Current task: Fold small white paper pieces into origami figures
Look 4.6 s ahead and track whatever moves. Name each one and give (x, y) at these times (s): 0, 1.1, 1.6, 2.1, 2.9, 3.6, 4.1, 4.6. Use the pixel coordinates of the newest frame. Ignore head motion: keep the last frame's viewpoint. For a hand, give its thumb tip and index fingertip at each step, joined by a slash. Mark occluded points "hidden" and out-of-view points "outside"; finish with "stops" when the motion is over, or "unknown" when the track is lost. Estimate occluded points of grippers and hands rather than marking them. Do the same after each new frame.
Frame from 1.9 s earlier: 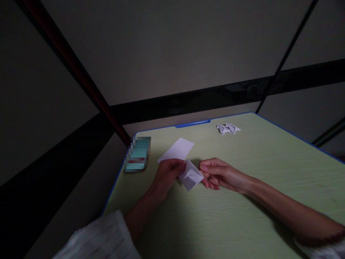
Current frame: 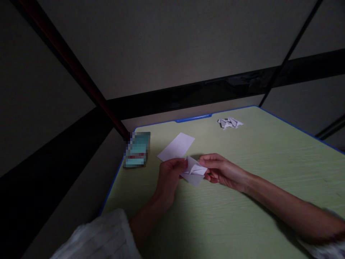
folded white origami paper: (194, 171) (197, 177) (201, 182) (201, 183) (201, 185) (193, 173) (192, 170) (193, 176)
left hand: (190, 162)/(190, 163) (199, 165)/(197, 169) (202, 167)/(195, 165) (203, 168)/(196, 167) (203, 171)/(196, 170) (191, 164)/(188, 163) (190, 161)/(188, 161) (196, 167)/(191, 170)
right hand: (197, 163)/(202, 169) (198, 167)/(207, 179) (198, 165)/(204, 176) (199, 168)/(207, 176) (201, 167)/(209, 178) (196, 165)/(204, 168) (194, 168)/(201, 173) (193, 173)/(201, 170)

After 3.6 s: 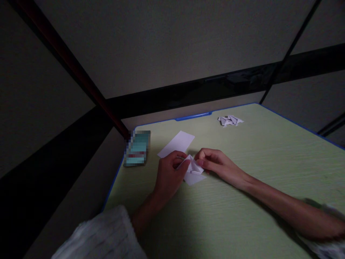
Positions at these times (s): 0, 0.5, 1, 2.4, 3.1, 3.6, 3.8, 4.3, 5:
left hand: (191, 161)/(188, 160) (190, 158)/(187, 158) (195, 165)/(190, 168) (187, 159)/(188, 155) (193, 159)/(192, 168) (192, 162)/(191, 168) (193, 164)/(189, 173) (194, 164)/(191, 173) (196, 167)/(194, 173)
right hand: (196, 163)/(203, 166) (194, 165)/(201, 170) (192, 170)/(200, 167) (192, 165)/(195, 167) (195, 171)/(193, 154) (195, 168)/(191, 172) (195, 164)/(196, 168) (195, 164)/(200, 164) (196, 164)/(200, 165)

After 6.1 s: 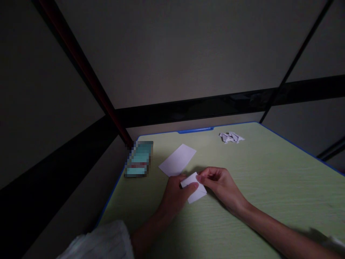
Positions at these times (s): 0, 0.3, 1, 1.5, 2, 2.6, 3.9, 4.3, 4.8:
left hand: (197, 183)/(196, 188) (197, 183)/(195, 188) (199, 183)/(200, 185) (199, 184)/(200, 187) (199, 183)/(203, 185) (200, 185)/(199, 187) (199, 183)/(198, 188) (198, 179)/(196, 186) (203, 188)/(201, 188)
right hand: (195, 179)/(201, 183) (195, 179)/(201, 183) (194, 178)/(202, 190) (196, 178)/(203, 192) (199, 174)/(204, 189) (198, 186)/(207, 197) (197, 181)/(208, 197) (195, 185)/(205, 201) (201, 176)/(205, 173)

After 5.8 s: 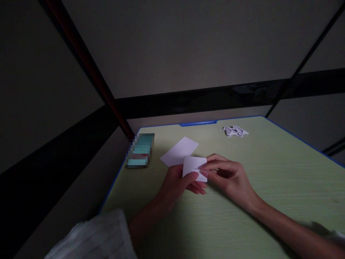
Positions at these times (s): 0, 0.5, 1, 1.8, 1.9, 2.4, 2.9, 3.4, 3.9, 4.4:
left hand: (201, 172)/(204, 176) (199, 171)/(199, 180) (203, 176)/(202, 180) (200, 171)/(201, 176) (201, 171)/(201, 176) (195, 167)/(199, 175) (198, 167)/(199, 168) (198, 168)/(198, 171) (203, 174)/(204, 178) (201, 172)/(202, 181)
right hand: (203, 173)/(200, 171) (204, 174)/(201, 173) (207, 179)/(200, 182) (208, 180)/(200, 185) (207, 181)/(201, 187) (200, 169)/(204, 175) (202, 172)/(202, 176) (200, 170)/(203, 172) (199, 174)/(205, 176) (207, 165)/(210, 183)

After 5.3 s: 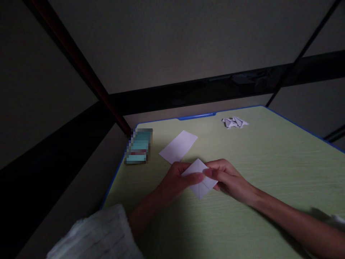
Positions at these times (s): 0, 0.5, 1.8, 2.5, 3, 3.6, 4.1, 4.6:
folded white origami paper: (199, 178) (194, 172) (196, 166) (199, 173) (199, 175) (198, 176) (199, 176) (199, 179)
left hand: (207, 176)/(208, 183) (199, 168)/(200, 175) (199, 165)/(200, 169) (201, 168)/(199, 177) (196, 163)/(193, 175) (196, 166)/(193, 177) (197, 166)/(194, 179) (197, 169)/(193, 180)
right hand: (203, 171)/(218, 186) (202, 169)/(211, 182) (198, 162)/(204, 163) (202, 166)/(201, 160) (198, 170)/(200, 164) (197, 172)/(201, 165) (197, 172)/(200, 164) (197, 173)/(201, 173)

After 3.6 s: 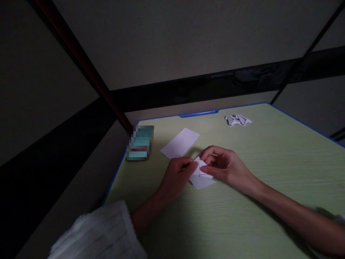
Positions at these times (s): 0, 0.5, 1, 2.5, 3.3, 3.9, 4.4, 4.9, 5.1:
left hand: (199, 163)/(195, 174) (200, 164)/(196, 176) (200, 166)/(195, 178) (203, 172)/(198, 179) (205, 169)/(202, 171) (202, 168)/(196, 178) (200, 167)/(195, 178) (202, 169)/(199, 178) (204, 171)/(202, 178)
right hand: (199, 169)/(204, 163) (199, 170)/(203, 161) (199, 171)/(204, 170) (201, 165)/(203, 171) (202, 166)/(212, 179) (203, 164)/(205, 163) (202, 164)/(203, 163) (202, 164)/(204, 167) (202, 164)/(203, 167)

